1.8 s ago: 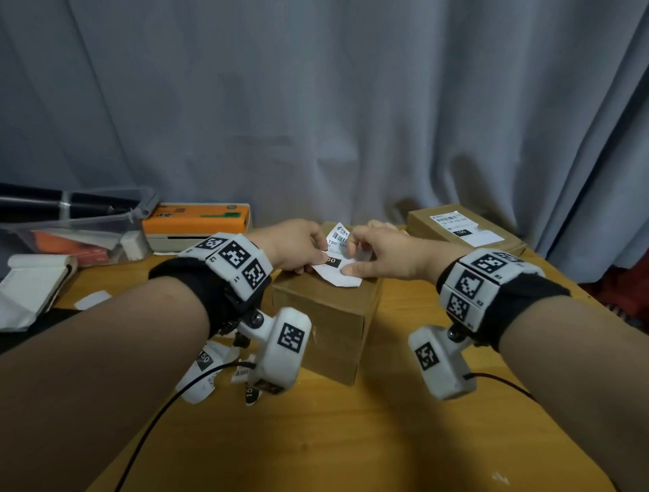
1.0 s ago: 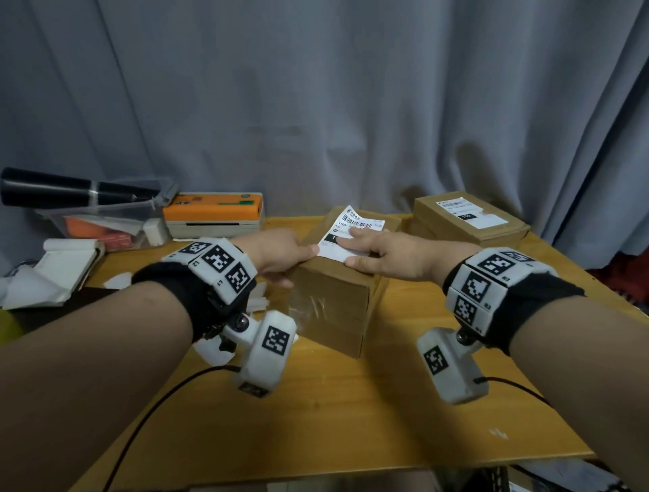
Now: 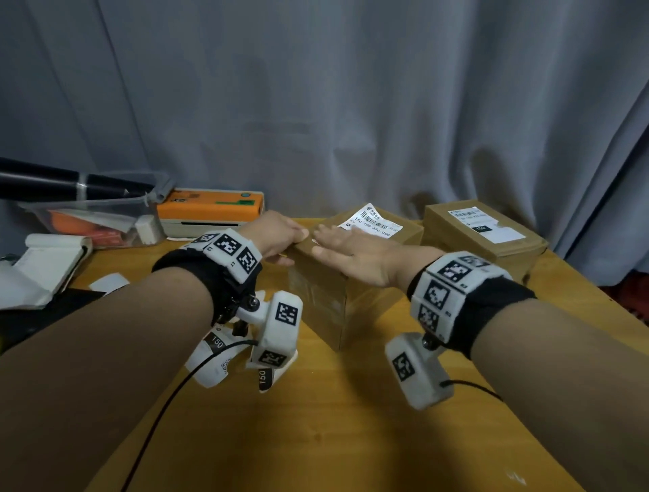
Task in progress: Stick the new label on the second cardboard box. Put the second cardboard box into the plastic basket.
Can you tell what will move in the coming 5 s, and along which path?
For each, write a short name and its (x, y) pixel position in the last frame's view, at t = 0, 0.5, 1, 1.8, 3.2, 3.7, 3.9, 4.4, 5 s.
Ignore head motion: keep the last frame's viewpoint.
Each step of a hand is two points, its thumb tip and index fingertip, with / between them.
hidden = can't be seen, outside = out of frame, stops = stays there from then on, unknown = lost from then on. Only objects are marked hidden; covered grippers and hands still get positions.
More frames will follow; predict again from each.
brown cardboard box: (355, 280) (353, 278) (350, 269) (348, 268) (348, 268) (366, 264) (387, 265) (488, 245) outside
white shipping label: (367, 223) (357, 227) (348, 226) hidden (344, 232) (366, 236) (391, 251) (495, 235) outside
left hand: (307, 231)/(311, 233) (344, 240)/(334, 224) (326, 235)/(316, 214) (337, 236)/(344, 212) (327, 231)/(327, 213) (348, 226)/(326, 229) (360, 225)/(336, 227) (463, 258)/(425, 242) outside
right hand: (315, 251)/(316, 233) (348, 242)/(340, 223) (380, 239)/(375, 224) (333, 213)/(340, 207) (365, 223)/(365, 207) (404, 234)/(443, 242) (423, 247)/(457, 256) (489, 253)/(522, 243) outside

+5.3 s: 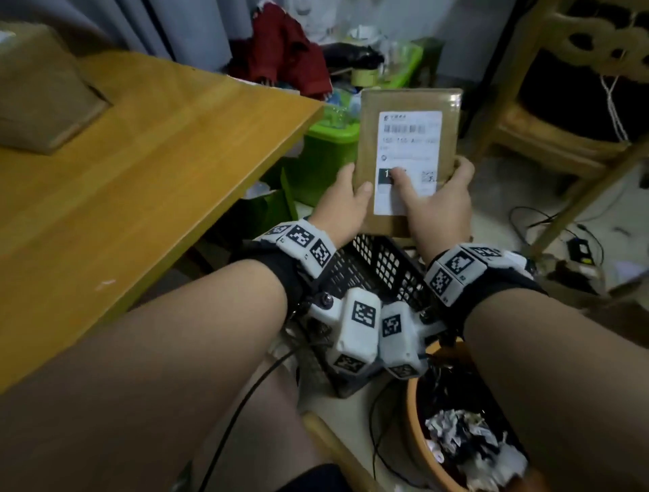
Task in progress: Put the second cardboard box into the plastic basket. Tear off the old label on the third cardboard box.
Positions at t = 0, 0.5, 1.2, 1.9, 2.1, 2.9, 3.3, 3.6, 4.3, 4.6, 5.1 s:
brown cardboard box: (409, 157) (347, 228) (346, 245) (344, 256) (343, 254) (331, 258) stops
white shipping label: (408, 160) (349, 226) (346, 243) (345, 255) (344, 254) (335, 257) stops
taped brown cardboard box: (43, 89) (43, 89) (43, 89) (43, 89) (43, 89) (43, 89) (43, 89) (43, 89) outside outside outside
left hand: (371, 177)/(361, 165) (314, 220)/(331, 245) (313, 241)/(314, 259) (312, 239)/(313, 259) (313, 235)/(314, 255) (234, 97)/(240, 92) outside outside outside outside outside
right hand: (397, 167)/(450, 155) (329, 259)/(364, 212) (337, 268)/(354, 243) (343, 272)/(350, 261) (348, 263)/(349, 259) (271, 143)/(293, 161) outside outside outside outside outside

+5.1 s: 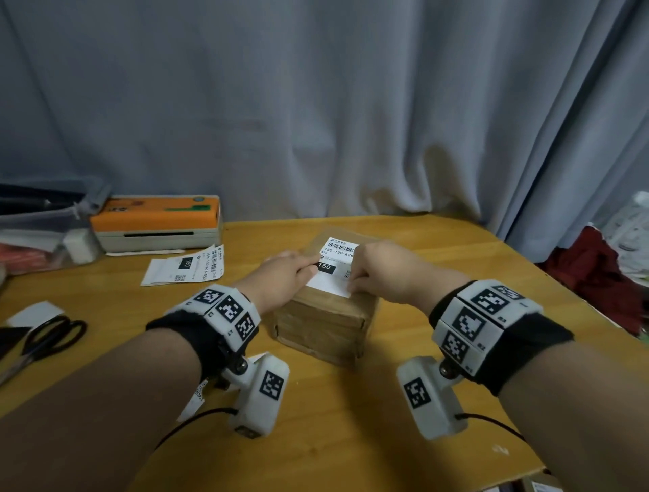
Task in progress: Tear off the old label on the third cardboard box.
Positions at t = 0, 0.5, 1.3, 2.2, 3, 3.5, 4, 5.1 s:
left hand: (315, 267)/(319, 256) (323, 274)/(321, 254) (324, 273)/(321, 255) (326, 273)/(323, 255) (325, 272)/(323, 254) (325, 273)/(325, 258) (336, 296)/(322, 253) (330, 286)/(320, 247)
right hand: (348, 287)/(365, 290) (345, 288)/(343, 292) (354, 287)/(350, 288) (348, 289)/(349, 294) (352, 294)/(348, 297) (349, 291)/(354, 293) (350, 294)/(351, 293) (343, 281)/(343, 275)

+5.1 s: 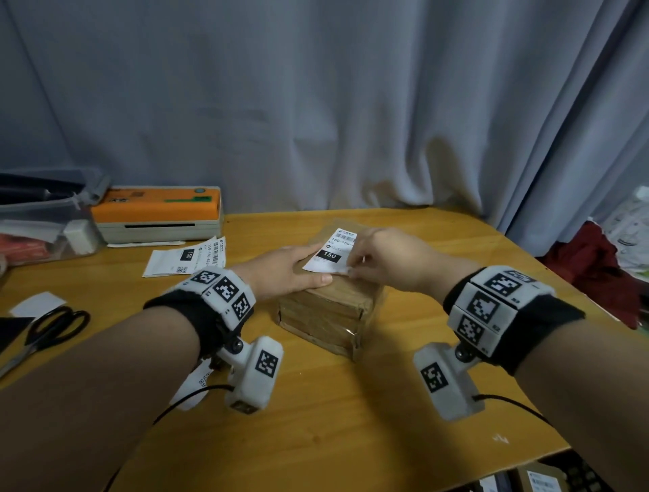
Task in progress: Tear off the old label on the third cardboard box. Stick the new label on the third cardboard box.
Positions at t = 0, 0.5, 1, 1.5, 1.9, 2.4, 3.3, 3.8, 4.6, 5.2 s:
taped brown cardboard box: (333, 291) (334, 292) (336, 294) (368, 302) (375, 308) (392, 334) (383, 321) (393, 314) (401, 313) (370, 318)
worn white shipping label: (334, 253) (342, 243) (363, 239) (361, 251) (364, 262) (379, 299) (378, 271) (402, 264) (446, 250) (312, 266)
left hand: (333, 278)/(323, 240) (332, 280)/(313, 242) (334, 279)/(313, 240) (336, 265)/(332, 246) (355, 280)/(340, 258) (358, 282)/(352, 254) (361, 287)/(338, 268) (371, 289)/(329, 282) (371, 285)/(347, 247) (276, 226)/(281, 259)
right hand: (346, 273)/(346, 267) (357, 238)/(355, 241) (379, 253)/(387, 257) (385, 247)/(379, 253) (382, 242)/(385, 264) (358, 300)/(366, 276) (377, 258)/(381, 265) (404, 251)/(412, 260) (461, 232)/(467, 253) (328, 236)/(319, 240)

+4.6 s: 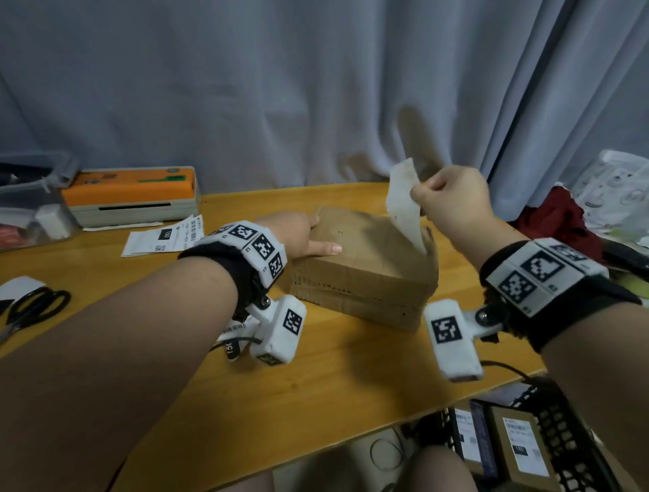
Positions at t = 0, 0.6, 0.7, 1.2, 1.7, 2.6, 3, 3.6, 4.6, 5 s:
taped brown cardboard box: (365, 266) (324, 253) stops
worn white shipping label: (405, 205) (277, 219) (233, 235) (182, 305) (174, 331) stops
white shipping label with backing paper: (163, 237) (163, 237) (163, 237) (163, 237) (163, 237) (156, 214) (200, 161) (310, 168) (290, 187) (283, 185)
left hand: (340, 246)/(319, 214) (242, 190)/(251, 223) (201, 189)/(225, 231) (174, 313)/(175, 293) (172, 227)/(158, 235) (163, 179)/(167, 182) (174, 130)/(164, 135) (276, 149)/(281, 158) (278, 138)/(288, 148) (273, 140)/(282, 149)
right hand: (419, 189)/(426, 208) (290, 194)/(281, 198) (249, 213)/(235, 212) (202, 339)/(196, 333) (204, 237)/(205, 248) (208, 189)/(215, 193) (204, 131)/(230, 122) (297, 122)/(309, 124) (285, 145)/(278, 142) (280, 143)/(273, 144)

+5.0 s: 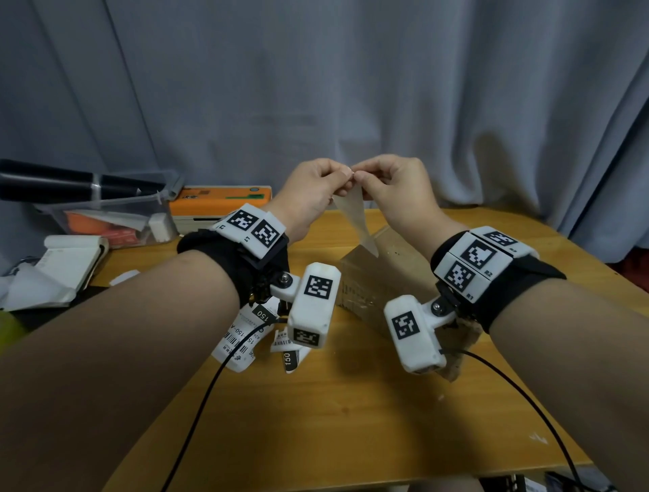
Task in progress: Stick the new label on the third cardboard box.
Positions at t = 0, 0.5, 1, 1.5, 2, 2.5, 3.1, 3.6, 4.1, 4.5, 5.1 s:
white shipping label with backing paper: (354, 211) (341, 207) (342, 194) (338, 194) (343, 193) (346, 218) (347, 206) (342, 223) (340, 211) (338, 194) (368, 198)
left hand: (349, 169)/(357, 178) (344, 171)/(347, 178) (334, 186)/(334, 194) (322, 190)/(326, 197) (342, 173)/(338, 182) (344, 184)/(340, 201) (339, 183)/(339, 192) (347, 176)/(349, 183) (328, 188)/(329, 198) (310, 186)/(314, 194) (318, 179)/(325, 199)
right hand: (355, 172)/(348, 172) (348, 173)/(344, 178) (360, 177)/(353, 184) (366, 178)/(358, 184) (369, 177)/(354, 169) (346, 190)/(347, 199) (352, 184)/(345, 188) (338, 164)/(342, 193) (348, 179)/(344, 193) (370, 173)/(364, 191) (393, 175)/(391, 194)

